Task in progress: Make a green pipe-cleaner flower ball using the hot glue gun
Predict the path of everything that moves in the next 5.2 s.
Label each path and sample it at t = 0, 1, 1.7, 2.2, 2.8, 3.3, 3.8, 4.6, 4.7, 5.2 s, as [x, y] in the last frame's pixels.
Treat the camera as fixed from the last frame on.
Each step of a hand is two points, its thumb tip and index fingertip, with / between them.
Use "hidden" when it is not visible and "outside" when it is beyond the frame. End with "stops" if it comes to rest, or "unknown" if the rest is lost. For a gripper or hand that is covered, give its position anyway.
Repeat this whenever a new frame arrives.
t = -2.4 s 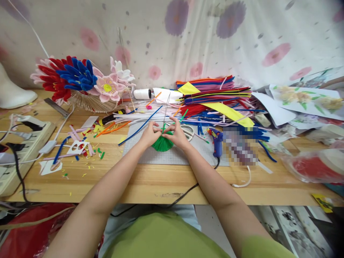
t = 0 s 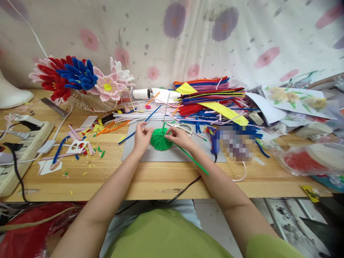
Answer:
left hand: [153, 129]/[149, 124] [162, 133]/[158, 124] [161, 135]/[160, 124] [159, 136]/[157, 119] [160, 133]/[152, 118] [166, 133]/[162, 124] [165, 133]/[164, 126] [164, 133]/[163, 127] [164, 133]/[162, 126] [163, 136]/[164, 127]
right hand: [166, 136]/[167, 135] [163, 141]/[164, 141] [162, 135]/[160, 137] [162, 136]/[166, 126] [163, 136]/[168, 128] [164, 137]/[168, 125] [169, 129]/[167, 129] [164, 142]/[166, 143] stops

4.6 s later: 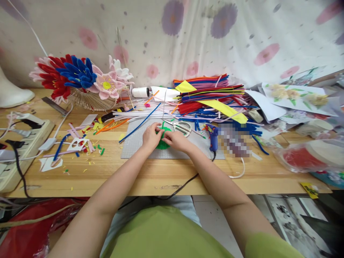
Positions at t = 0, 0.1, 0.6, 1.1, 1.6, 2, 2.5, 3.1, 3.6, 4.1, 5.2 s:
left hand: [163, 131]/[162, 125] [163, 131]/[161, 124] [162, 134]/[163, 124] [161, 134]/[162, 124] [161, 134]/[163, 124] [156, 135]/[159, 123] [157, 135]/[159, 124] [158, 136]/[158, 126] [158, 136]/[157, 126] [160, 132]/[156, 126] [153, 129]/[153, 132]
right hand: [163, 140]/[165, 141] [163, 140]/[164, 141] [162, 140]/[165, 141] [166, 141]/[168, 140] [172, 135]/[171, 133] [165, 134]/[161, 129] [168, 138]/[168, 136] [162, 135]/[161, 134] stops

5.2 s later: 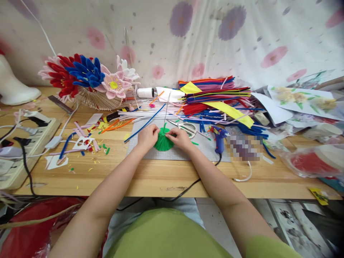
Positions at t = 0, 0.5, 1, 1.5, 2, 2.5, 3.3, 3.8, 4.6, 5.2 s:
green pipe-cleaner flower with wire stem: [163, 140] [161, 139] [161, 139] [163, 140] [163, 140] [163, 139] [156, 134] stops
blue hot glue gun: [219, 138] [219, 138] [219, 138] [219, 138] [219, 138] [207, 135] [187, 129] [179, 129] [179, 131] [179, 128]
left hand: [158, 130]/[158, 132] [142, 122]/[137, 131] [154, 129]/[153, 131] [163, 135]/[164, 127] [164, 135]/[163, 127] [164, 134]/[164, 130] [156, 126]/[154, 127] stops
right hand: [165, 135]/[166, 136] [165, 135]/[166, 136] [166, 136]/[166, 136] [169, 137]/[167, 136] [190, 141]/[188, 140] unknown

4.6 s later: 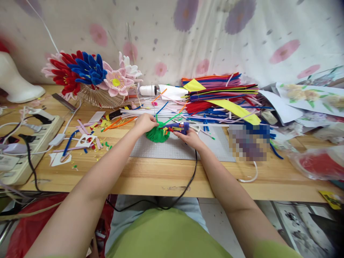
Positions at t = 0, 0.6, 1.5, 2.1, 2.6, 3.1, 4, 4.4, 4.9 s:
blue hot glue gun: [182, 129] [182, 126] [183, 126] [227, 130] hidden hidden [225, 137] stops
left hand: [159, 125]/[156, 125] [159, 125]/[156, 125] [159, 125]/[157, 125] [156, 122]/[155, 123] [154, 119]/[152, 120] [158, 125]/[157, 126] [158, 125]/[157, 125] stops
right hand: [174, 132]/[174, 131] [174, 130]/[175, 130] [175, 130]/[175, 127] [213, 130]/[215, 131] unknown

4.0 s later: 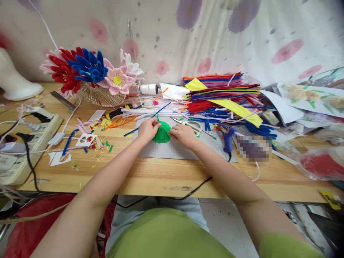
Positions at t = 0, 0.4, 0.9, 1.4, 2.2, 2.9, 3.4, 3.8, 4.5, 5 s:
left hand: [160, 124]/[158, 125] [160, 124]/[158, 125] [161, 127]/[159, 126] [158, 130]/[157, 113] [155, 127]/[157, 114] [159, 128]/[161, 121] [160, 128]/[159, 115] [161, 128]/[159, 117] [160, 128]/[159, 119] [160, 128]/[157, 119]
right hand: [170, 134]/[171, 136] [157, 140]/[157, 138] [153, 143]/[153, 137] [164, 127]/[165, 121] [161, 128]/[166, 122] [161, 128]/[166, 122] [167, 122]/[159, 120] [170, 124]/[164, 118] [168, 130]/[169, 132] [164, 134]/[164, 136]

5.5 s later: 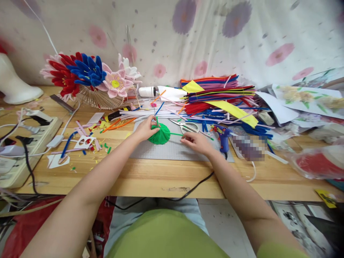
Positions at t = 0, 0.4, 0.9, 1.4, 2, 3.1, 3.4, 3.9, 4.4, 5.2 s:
blue hot glue gun: [224, 138] [224, 138] [223, 138] [222, 134] [192, 128] [183, 130] [183, 130] [183, 128] [184, 129] [225, 134]
left hand: [159, 129]/[158, 121] [159, 126]/[158, 126] [155, 123]/[152, 125] [156, 129]/[154, 128] stops
right hand: [180, 141]/[183, 142] [195, 143]/[196, 144] [219, 145]/[230, 151] [214, 135]/[218, 135] [184, 131]/[186, 136] [176, 135]/[178, 137] [176, 134]/[179, 137] [175, 132]/[177, 135] [178, 134]/[182, 138] [215, 134]/[222, 135]

